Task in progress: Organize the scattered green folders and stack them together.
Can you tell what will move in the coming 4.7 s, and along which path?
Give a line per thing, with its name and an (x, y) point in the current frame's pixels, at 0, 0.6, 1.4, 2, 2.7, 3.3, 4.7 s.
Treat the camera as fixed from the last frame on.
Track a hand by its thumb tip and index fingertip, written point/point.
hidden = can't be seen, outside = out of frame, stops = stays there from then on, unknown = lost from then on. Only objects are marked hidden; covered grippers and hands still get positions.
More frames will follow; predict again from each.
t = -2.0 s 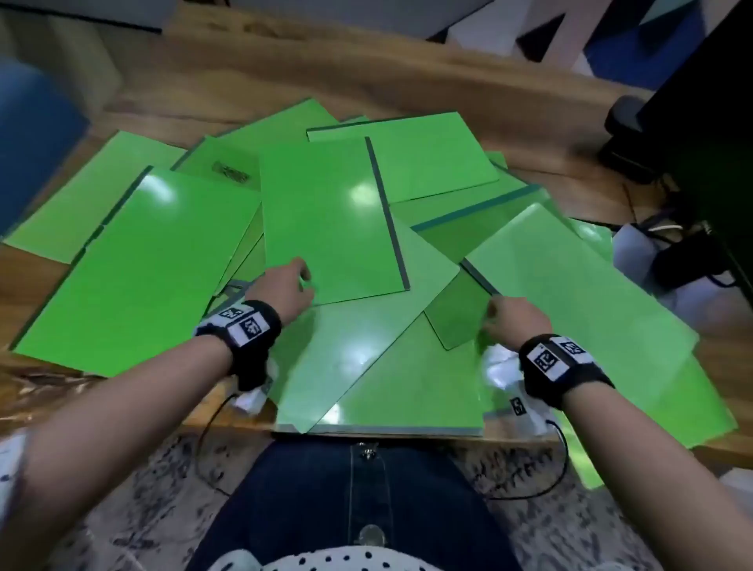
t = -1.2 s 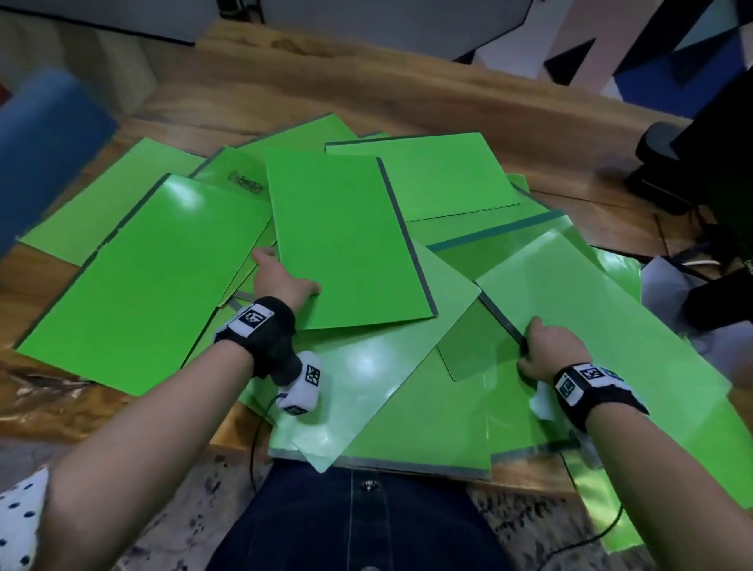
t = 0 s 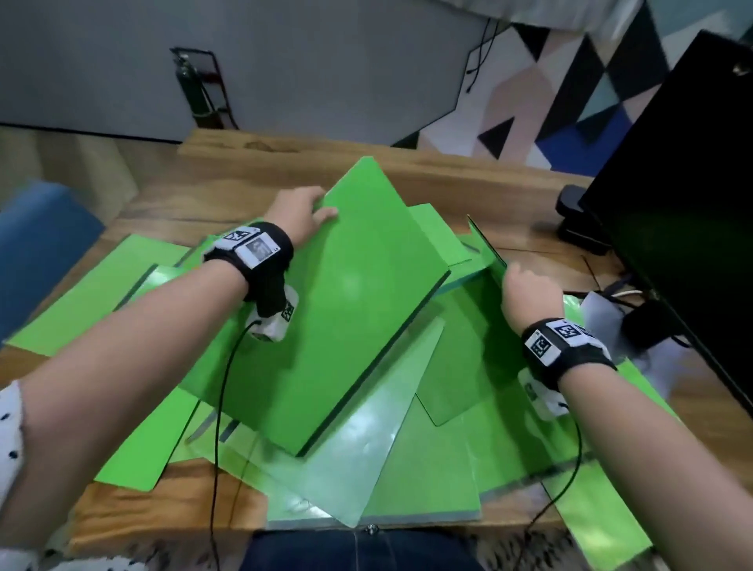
green folder with grey spine: (324, 312) (320, 403) (307, 417) (314, 411) (326, 353) hidden hidden
pale green folder with dark spine: (518, 294) (483, 344) (424, 378) (415, 314) (365, 348) (396, 246) (372, 260)
pale green folder with grey spine: (359, 436) (359, 436) (359, 436) (359, 436) (359, 436) (331, 396) (228, 350)
bright green folder with worn spine: (153, 400) (153, 400) (153, 400) (153, 400) (153, 400) (153, 400) (107, 369)
left hand: (339, 208)/(325, 200) (292, 380)/(258, 355) (284, 377)/(270, 342) (260, 310)/(276, 341) (330, 312)/(347, 276) (293, 319)/(267, 300) (202, 385)/(153, 381)
right hand: (525, 288)/(519, 284) (428, 330)/(424, 313) (443, 389)/(502, 365) (473, 315)/(490, 277) (394, 257)/(369, 234) (443, 213)/(454, 208) (411, 231)/(421, 217)

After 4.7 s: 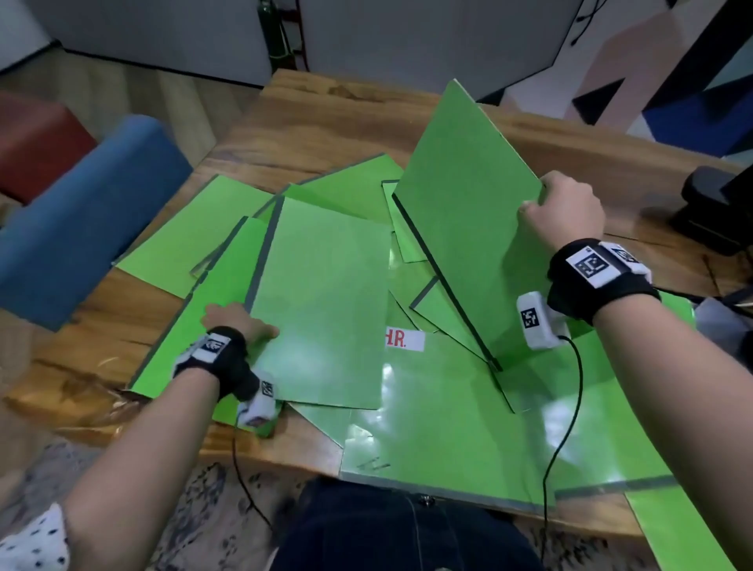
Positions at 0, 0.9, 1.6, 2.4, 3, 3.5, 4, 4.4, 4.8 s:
pale green folder with dark spine: (476, 230) (469, 243) (550, 186) (433, 352) (421, 357) (399, 317) (379, 316) (350, 305) (349, 312)
pale green folder with grey spine: (320, 304) (305, 255) (410, 323) (355, 305) hidden hidden hidden hidden hidden
bright green folder with worn spine: (218, 306) (275, 260) (424, 434) (439, 470) (449, 481) (427, 452) (419, 424) (387, 399) (381, 398)
translucent green folder with teal spine: (594, 325) (594, 325) (594, 325) (594, 325) (594, 325) (582, 325) (554, 331) (547, 317) (547, 317)
bright green folder with thin grey spine: (496, 213) (496, 213) (496, 213) (496, 213) (496, 213) (496, 213) (496, 213) (496, 213) (473, 211)
left hand: (285, 332)/(239, 321) (238, 254)/(237, 234) (378, 350)/(343, 326) (384, 322)/(356, 339) (381, 317)/(341, 341) (354, 289)/(332, 308) (335, 290)/(318, 313) (308, 282)/(290, 304) (309, 288)/(286, 306)
right hand: (532, 202)/(544, 187) (522, 217)/(534, 213) (619, 178)/(639, 174) (485, 358)/(506, 353) (478, 348)/(496, 322) (508, 345)/(553, 317) (487, 336)/(500, 319) (454, 261)/(472, 245) (388, 257)/(430, 227)

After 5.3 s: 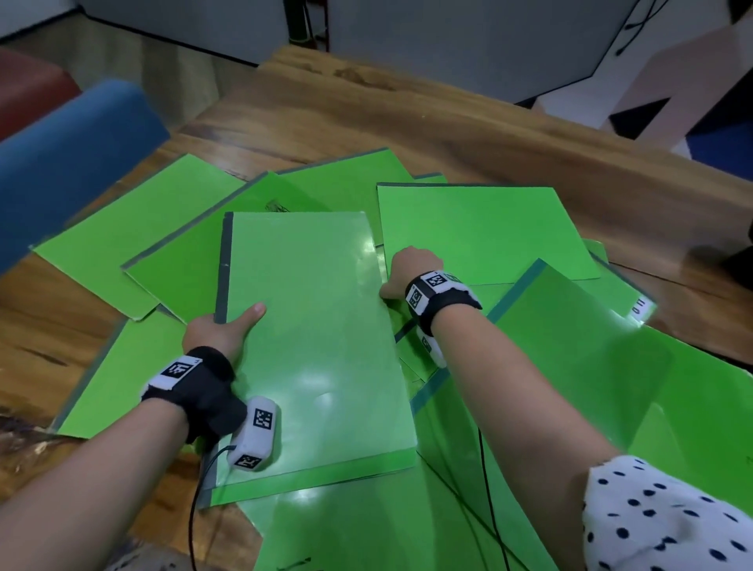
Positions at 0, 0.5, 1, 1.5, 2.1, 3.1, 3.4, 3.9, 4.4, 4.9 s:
pale green folder with dark spine: (312, 341) (312, 343) (307, 358) (324, 367) (326, 357) (341, 346) (365, 348) (336, 402) hidden hidden
bright green folder with worn spine: (318, 474) (318, 474) (325, 471) (340, 486) (332, 511) (342, 502) (339, 541) hidden hidden hidden
translucent green folder with teal spine: (565, 371) (565, 371) (565, 371) (571, 389) (588, 422) (561, 359) (523, 418) outside outside outside
bright green folder with thin grey spine: (482, 233) (488, 229) (441, 292) (432, 283) (550, 416) (631, 381) (691, 250) (474, 459) (458, 468) (439, 457)
green folder with black scribble: hidden hidden hidden hidden hidden hidden hidden (682, 529) (682, 529) (637, 528)
left hand: (262, 303)/(237, 330) (264, 306)/(239, 330) (269, 305)/(223, 326) (279, 318)/(230, 340) (282, 321)/(248, 346) (300, 300)/(256, 313) (334, 298)/(300, 304) (359, 369)/(300, 377) (389, 382)/(320, 370) (368, 376)/(300, 361)
right hand: (385, 291)/(403, 285) (406, 261)/(401, 263) (421, 368)/(431, 352) (428, 334)/(478, 334) (542, 471)/(559, 475) (648, 377)/(668, 379) (714, 284)/(733, 263) (518, 440)/(544, 428) (469, 434)/(496, 409) (628, 493)/(739, 489)

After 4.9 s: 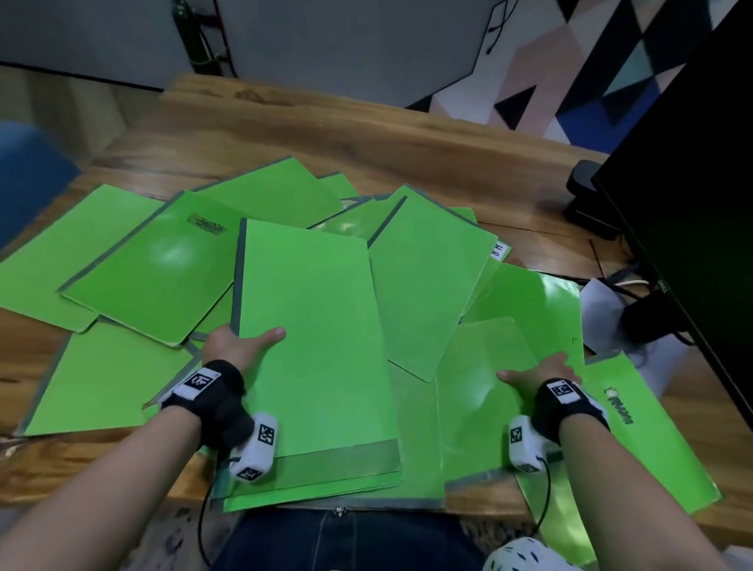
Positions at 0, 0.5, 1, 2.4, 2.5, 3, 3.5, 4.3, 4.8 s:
bright green folder with thin grey spine: (312, 341) (313, 333) (308, 339) (302, 350) (301, 351) (297, 352) (307, 349) (289, 249) (289, 250)
green folder with black scribble: (494, 394) (538, 339) (476, 177) (389, 273) (390, 272) (394, 268) (431, 172) (318, 353) (316, 349)
light green folder with grey spine: (429, 283) (429, 283) (429, 283) (429, 229) (430, 227) (428, 212) (396, 224) (335, 457) (340, 455)
left hand: (286, 330)/(234, 334) (286, 325)/(234, 328) (283, 326)/(235, 340) (269, 343)/(212, 354) (269, 343)/(213, 357) (267, 341)/(209, 355) (266, 325)/(226, 351) (288, 334)/(246, 360) (285, 340)/(236, 356)
right hand: (494, 378)/(564, 358) (576, 238)/(574, 238) (549, 204)/(569, 189) (421, 322)/(452, 318) (418, 311)/(447, 316) (431, 297)/(451, 301) (475, 217)/(485, 199) (370, 381)/(391, 349) (454, 300)/(491, 311)

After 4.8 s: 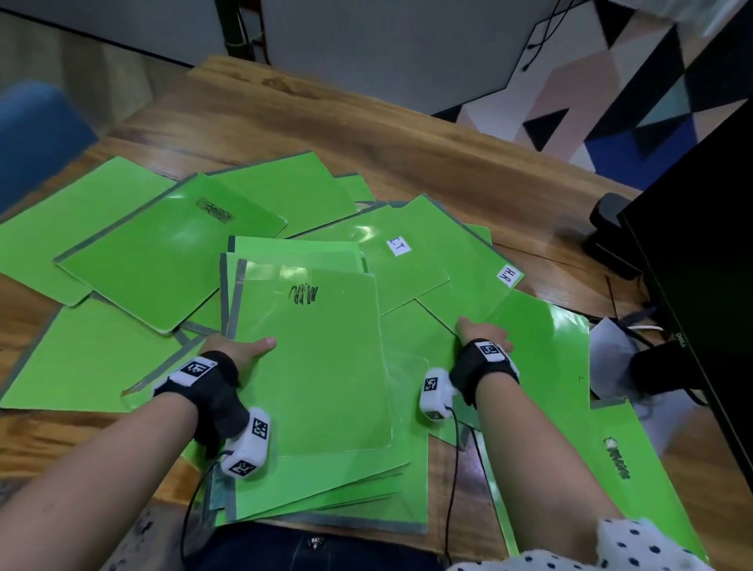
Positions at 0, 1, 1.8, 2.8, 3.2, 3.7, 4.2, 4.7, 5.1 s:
bright green folder with thin grey spine: (294, 250) (296, 250) (260, 216) hidden hidden hidden hidden hidden hidden
green folder with black scribble: (308, 359) (308, 359) (285, 333) (260, 355) (258, 350) (299, 347) (276, 356) hidden hidden
light green folder with grey spine: (318, 473) (316, 476) (304, 448) (297, 446) (300, 443) (312, 457) (319, 463) hidden hidden
green folder labelled H.R: (465, 265) (464, 242) (500, 231) (311, 261) (321, 260) (454, 157) (377, 331) (328, 363) (339, 379)
green folder labelled I.T: (388, 253) (388, 253) (388, 253) (388, 253) (390, 229) (456, 165) (351, 428) hidden hidden
plain glossy green folder: (541, 365) (541, 365) (541, 365) (541, 365) (541, 365) (541, 365) (541, 365) (541, 365) (526, 364)
left hand: (277, 343)/(225, 352) (275, 346)/(223, 354) (250, 321)/(206, 337) (227, 334)/(183, 360) (225, 336)/(177, 356) (263, 331)/(220, 347) (279, 302)/(257, 324) (300, 338)/(265, 347) (291, 345)/(245, 346)
right hand: (458, 323)/(495, 339) (464, 298)/(469, 300) (494, 283)/(502, 288) (373, 293)/(381, 301) (376, 284)/(387, 302) (491, 175)/(522, 159) (437, 319)/(460, 301) (383, 358)/(412, 318) (441, 363)/(504, 349)

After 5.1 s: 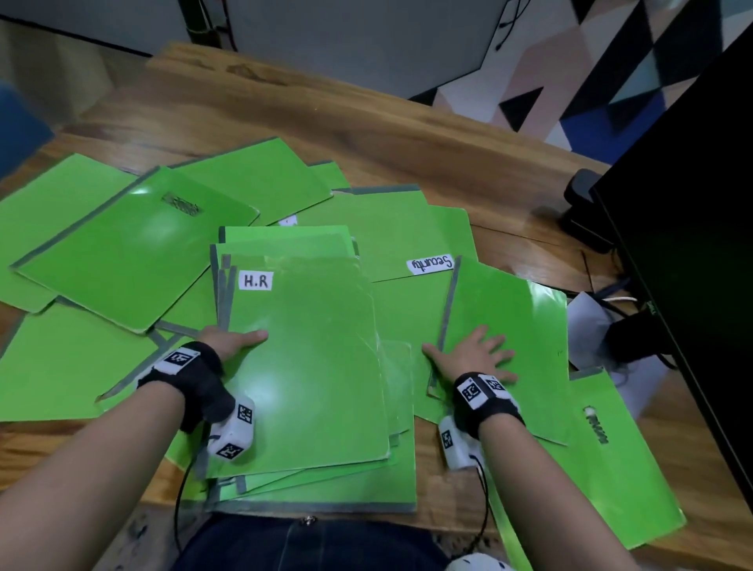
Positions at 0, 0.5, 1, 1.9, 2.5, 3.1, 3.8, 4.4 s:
green folder labelled H.R: (306, 365) (304, 363) (305, 363) (303, 362) (290, 373) (294, 390) (301, 391) (285, 392)
plain glossy green folder: (506, 341) (501, 345) (496, 337) (349, 296) stops
green folder with scribbled-out label: (600, 465) (600, 465) (600, 465) (582, 466) (548, 343) (475, 357) (480, 350) (364, 323)
right hand: (423, 346)/(485, 328) (415, 375)/(473, 348) (436, 352)/(441, 329) (513, 390)/(537, 404) (488, 324)/(512, 292) (384, 329)/(407, 310) (422, 345)/(423, 317) (374, 322)/(391, 298)

